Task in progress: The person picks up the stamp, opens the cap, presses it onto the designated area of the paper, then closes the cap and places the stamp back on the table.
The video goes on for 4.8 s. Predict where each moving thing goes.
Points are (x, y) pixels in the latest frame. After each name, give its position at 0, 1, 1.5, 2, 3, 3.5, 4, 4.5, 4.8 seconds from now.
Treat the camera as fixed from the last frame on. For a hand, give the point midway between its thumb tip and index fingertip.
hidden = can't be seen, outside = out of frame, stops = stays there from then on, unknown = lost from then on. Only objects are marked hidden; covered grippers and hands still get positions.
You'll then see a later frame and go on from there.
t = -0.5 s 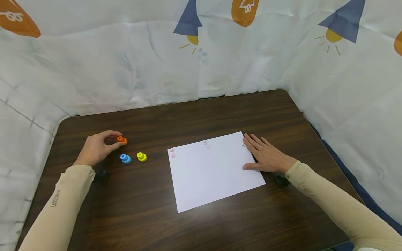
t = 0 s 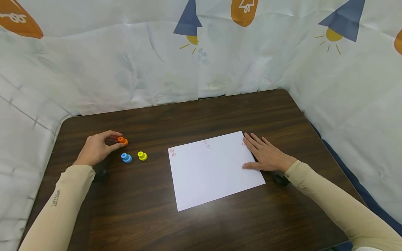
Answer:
yellow stamp: (142, 155) (142, 155) (142, 155) (142, 155) (143, 156) (148, 158) stops
yellow stamp cap: (144, 158) (144, 158) (144, 158) (144, 158) (145, 159) (150, 161) stops
left hand: (111, 140) (108, 140) (119, 146) (125, 152) (132, 156) (138, 158) (139, 161) stops

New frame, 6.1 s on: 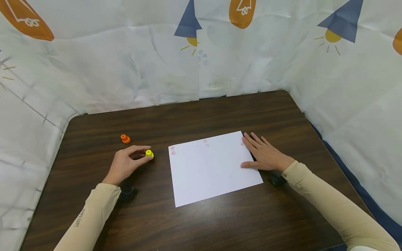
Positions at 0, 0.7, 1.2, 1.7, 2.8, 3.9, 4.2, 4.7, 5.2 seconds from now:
yellow stamp: (149, 153) (155, 146) (161, 142) (165, 133) (193, 133) (201, 138) stops
yellow stamp cap: (151, 156) (157, 150) (164, 145) (170, 135) (199, 135) (207, 140) stops
left hand: (140, 154) (145, 148) (151, 143) (155, 133) (183, 134) (192, 140) stops

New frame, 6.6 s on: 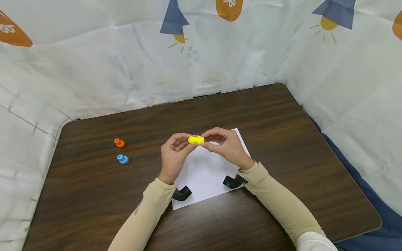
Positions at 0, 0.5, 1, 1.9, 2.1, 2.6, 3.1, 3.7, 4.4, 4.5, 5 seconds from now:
yellow stamp: (195, 139) (194, 136) (194, 137) (200, 143) (201, 144) (201, 145) (202, 146) (205, 147) stops
yellow stamp cap: (202, 140) (206, 136) (211, 130) (219, 123) stops
left hand: (184, 141) (182, 137) (183, 139) (190, 145) (190, 146) (191, 146) (193, 148) (195, 149) stops
right hand: (193, 143) (197, 138) (203, 132) (211, 124) stops

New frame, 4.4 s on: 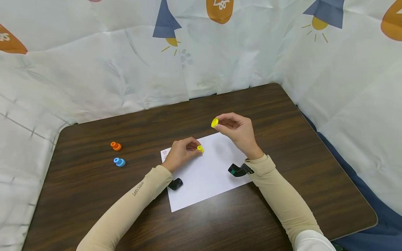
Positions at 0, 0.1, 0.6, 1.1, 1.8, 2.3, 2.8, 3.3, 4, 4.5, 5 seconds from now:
yellow stamp: (200, 149) (200, 148) (201, 149) (202, 150) (201, 150) (201, 150) (200, 147) (197, 142) (189, 137) stops
yellow stamp cap: (215, 123) (215, 123) (214, 123) (213, 123) (213, 124) (213, 124) (213, 124) (212, 124) (207, 128) (203, 133) (199, 136)
left hand: (191, 151) (191, 151) (192, 151) (193, 152) (193, 153) (192, 153) (192, 149) (188, 144) (179, 138) (177, 140) (178, 141)
right hand: (207, 123) (207, 123) (207, 123) (206, 124) (206, 124) (206, 124) (205, 124) (205, 125) (199, 130) (195, 134) (191, 138)

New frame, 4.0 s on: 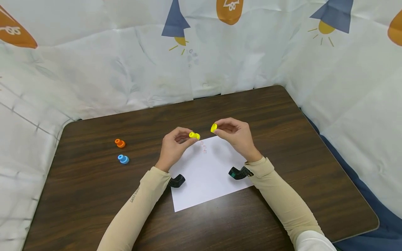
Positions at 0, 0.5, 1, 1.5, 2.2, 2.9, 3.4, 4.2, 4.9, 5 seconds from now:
yellow stamp: (195, 136) (193, 137) (194, 138) (194, 139) (195, 139) (195, 140) (195, 139) (169, 136) (144, 130) (143, 129)
yellow stamp cap: (214, 128) (209, 132) (205, 135) (203, 138) (201, 140) (201, 140) (201, 141) (174, 137) (148, 133) (147, 132)
left hand: (185, 137) (183, 138) (184, 140) (184, 141) (185, 141) (186, 141) (186, 141) (159, 136) (135, 130) (134, 130)
right hand: (206, 129) (202, 133) (197, 137) (194, 141) (193, 142) (193, 143) (193, 143) (210, 138) (226, 146) (227, 147)

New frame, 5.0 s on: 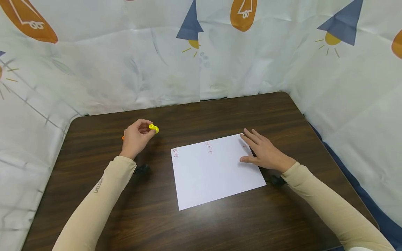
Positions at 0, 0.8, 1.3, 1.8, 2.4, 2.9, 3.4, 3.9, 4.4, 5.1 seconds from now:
yellow stamp: (153, 128) (152, 125) (151, 126) (148, 129) (144, 132) stops
yellow stamp cap: (156, 130) (155, 128) (154, 129) (151, 132) (147, 135) stops
left hand: (143, 128) (141, 125) (140, 127) (138, 130) (134, 132) unknown

